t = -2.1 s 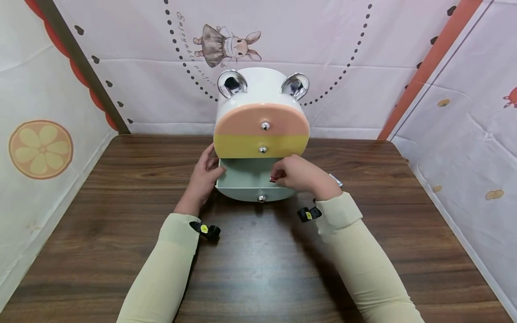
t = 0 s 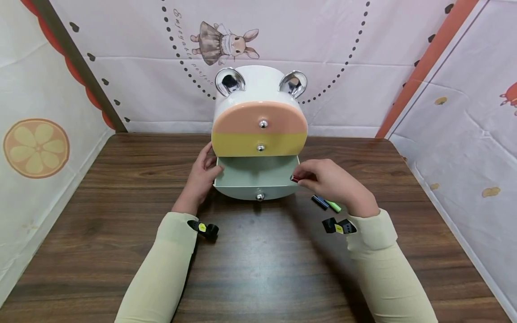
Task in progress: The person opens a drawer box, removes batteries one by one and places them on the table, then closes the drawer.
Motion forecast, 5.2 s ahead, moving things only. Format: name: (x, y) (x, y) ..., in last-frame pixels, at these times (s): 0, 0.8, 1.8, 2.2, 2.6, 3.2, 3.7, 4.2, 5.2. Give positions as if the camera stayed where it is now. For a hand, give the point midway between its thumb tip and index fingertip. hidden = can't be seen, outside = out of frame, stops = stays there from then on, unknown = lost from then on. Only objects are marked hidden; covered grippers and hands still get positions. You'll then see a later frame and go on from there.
red and pink battery: (295, 179) (314, 185) (330, 191) (334, 195) (339, 200) (341, 204) (342, 204) (343, 204) (347, 206)
right hand: (293, 182) (312, 187) (329, 193) (334, 198) (338, 202) (340, 206) (340, 204) (328, 199) (278, 198)

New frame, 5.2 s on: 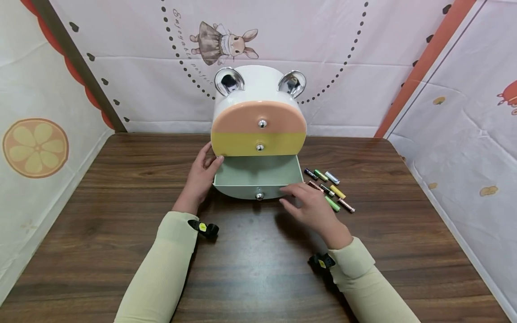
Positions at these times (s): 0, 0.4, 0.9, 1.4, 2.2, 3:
light green drawer: (258, 179) (258, 179) (259, 177) (258, 173) (255, 166) (252, 162)
right hand: (277, 197) (258, 199) (255, 197) (255, 190) (254, 176) (253, 167)

